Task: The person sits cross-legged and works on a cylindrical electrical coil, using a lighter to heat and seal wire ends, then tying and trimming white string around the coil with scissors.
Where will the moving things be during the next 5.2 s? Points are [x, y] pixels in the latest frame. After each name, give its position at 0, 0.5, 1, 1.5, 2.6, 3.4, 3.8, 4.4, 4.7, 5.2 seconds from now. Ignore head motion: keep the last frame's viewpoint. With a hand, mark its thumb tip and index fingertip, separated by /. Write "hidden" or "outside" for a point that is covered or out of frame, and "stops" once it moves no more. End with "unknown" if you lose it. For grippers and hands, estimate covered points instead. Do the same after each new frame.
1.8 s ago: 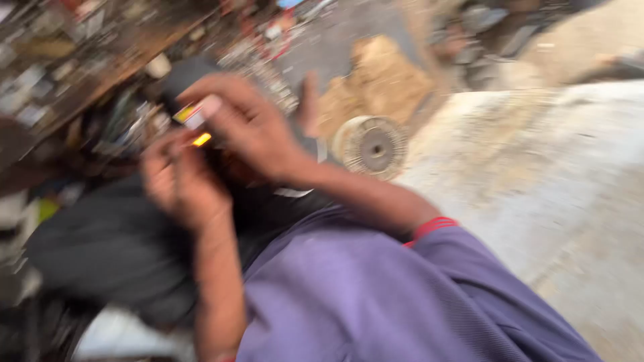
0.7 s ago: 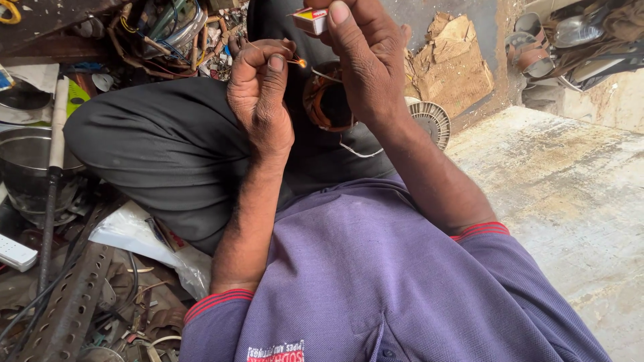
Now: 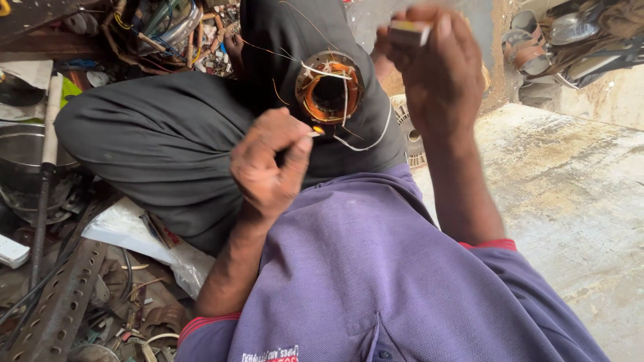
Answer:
wooden matchstick: [313, 133] [317, 140] [302, 135] [298, 146] [340, 138] [347, 131] [339, 134] stops
small matchbox: [409, 33] [353, 82] [354, 78] [342, 92] [375, 82] [375, 82] [374, 81] [369, 82] stops
left hand: [307, 136]/[301, 131] [307, 142]/[284, 130] [288, 146]/[270, 135] [290, 148]/[276, 142] [335, 140]/[324, 135] [338, 136]/[329, 131] [331, 139]/[319, 134] [326, 139]/[312, 133] [325, 138]/[310, 134] [331, 137]/[316, 134]
right hand: [447, 28]/[414, 28] [371, 80]/[355, 73] [370, 83]/[350, 77] [363, 91]/[344, 85] [403, 75]/[380, 66] [403, 75]/[379, 67] [402, 77]/[378, 67] [397, 77]/[374, 70] stops

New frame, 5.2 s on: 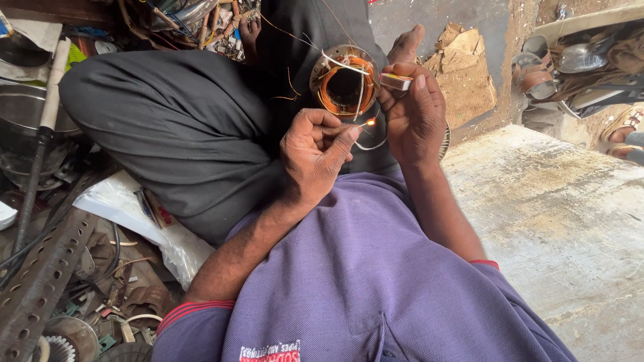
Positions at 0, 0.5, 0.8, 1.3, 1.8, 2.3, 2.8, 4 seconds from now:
wooden matchstick: [363, 125] [353, 128] [359, 132] [359, 131] [331, 127] [312, 47] [305, 37] [312, 89]
left hand: [353, 129]/[337, 124] [343, 133]/[328, 126] [348, 134]/[333, 129] [347, 134]/[334, 129] [319, 127]/[303, 122] [303, 56]/[279, 48] [296, 49]/[273, 41] [302, 98]/[281, 91]

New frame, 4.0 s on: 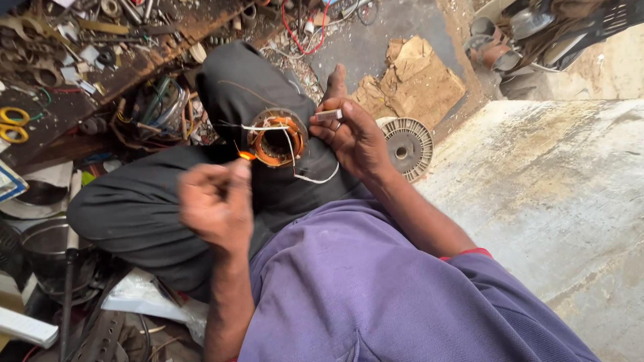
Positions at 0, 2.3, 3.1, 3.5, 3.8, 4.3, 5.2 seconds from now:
copper-wound stator coil with white leads: [277, 139] [277, 139] [280, 166] [275, 165] [272, 163] [268, 162] [272, 155]
left hand: [239, 168]/[219, 169] [178, 175]/[166, 169] [284, 196]/[273, 187] [285, 191]/[285, 191] [286, 191]/[285, 189] [280, 184]/[281, 185] [286, 181]/[287, 181]
right hand: [348, 105]/[326, 106] outside [300, 207]/[298, 183] [301, 206]/[299, 190] [299, 200]/[297, 190] [304, 200]/[301, 174] [302, 191]/[296, 170]

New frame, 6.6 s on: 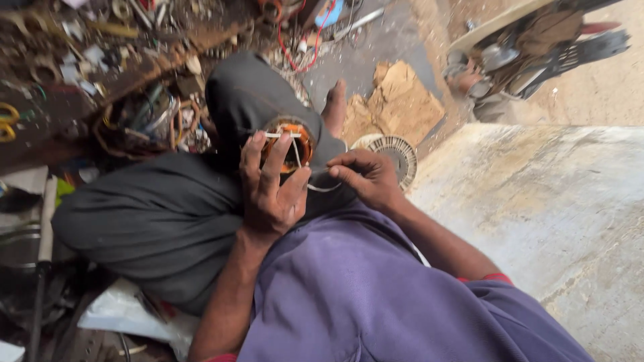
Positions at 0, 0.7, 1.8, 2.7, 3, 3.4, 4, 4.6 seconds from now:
right hand: [336, 174]/[334, 167] [323, 175]/[319, 170] [322, 173]/[319, 168] [317, 173]/[313, 162] [321, 174]/[321, 164] [317, 170]/[318, 161] [318, 177]/[324, 160] [316, 170]/[317, 162]

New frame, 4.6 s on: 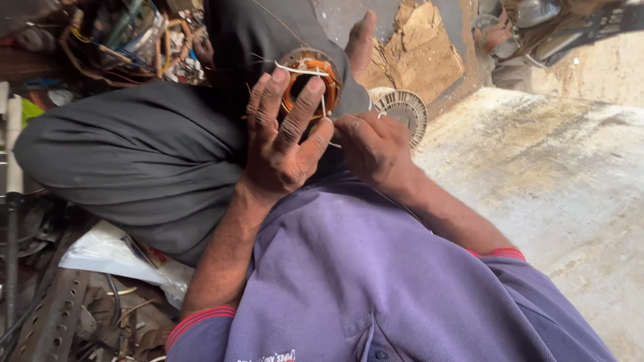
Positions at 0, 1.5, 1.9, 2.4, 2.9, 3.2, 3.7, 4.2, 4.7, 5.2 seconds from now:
left hand: [326, 122]/[323, 124] [328, 123]/[326, 124] [326, 122]/[324, 123] [330, 135]/[325, 131] [316, 143]/[314, 133] [322, 125]/[314, 120] [326, 128]/[317, 123] [322, 129]/[317, 124] [325, 132]/[320, 127] [319, 141]/[314, 138]
right hand: [334, 128]/[336, 119] [339, 126]/[343, 121] [341, 130]/[344, 121] [336, 148]/[332, 144] [324, 137]/[322, 124] [329, 135]/[329, 129] [330, 128]/[333, 120] [338, 132]/[333, 121] [344, 130]/[335, 119] outside

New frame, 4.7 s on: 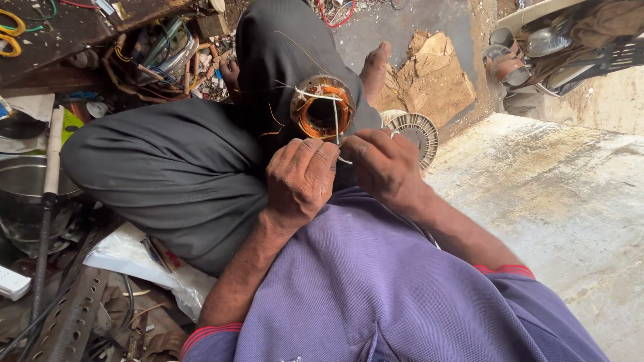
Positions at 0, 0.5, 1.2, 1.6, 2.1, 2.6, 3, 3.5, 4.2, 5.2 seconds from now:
orange-handled scissors: hidden hidden [369, 50] [370, 193] [365, 181] [362, 179] [360, 191] [352, 194] hidden hidden
left hand: [336, 150]/[332, 145] [331, 158]/[326, 155] [325, 156]/[319, 155] [328, 148]/[321, 147] [326, 149]/[319, 148] [325, 156]/[320, 153] [274, 97]/[270, 100] outside outside [320, 147]/[322, 142]
right hand: [354, 148]/[346, 138] outside [369, 65]/[369, 5] [391, 212]/[359, 187] [385, 199]/[355, 170] [381, 196]/[354, 172] [381, 205]/[358, 183] [360, 204]/[353, 189] [336, 179]/[340, 156] [336, 153]/[337, 139]

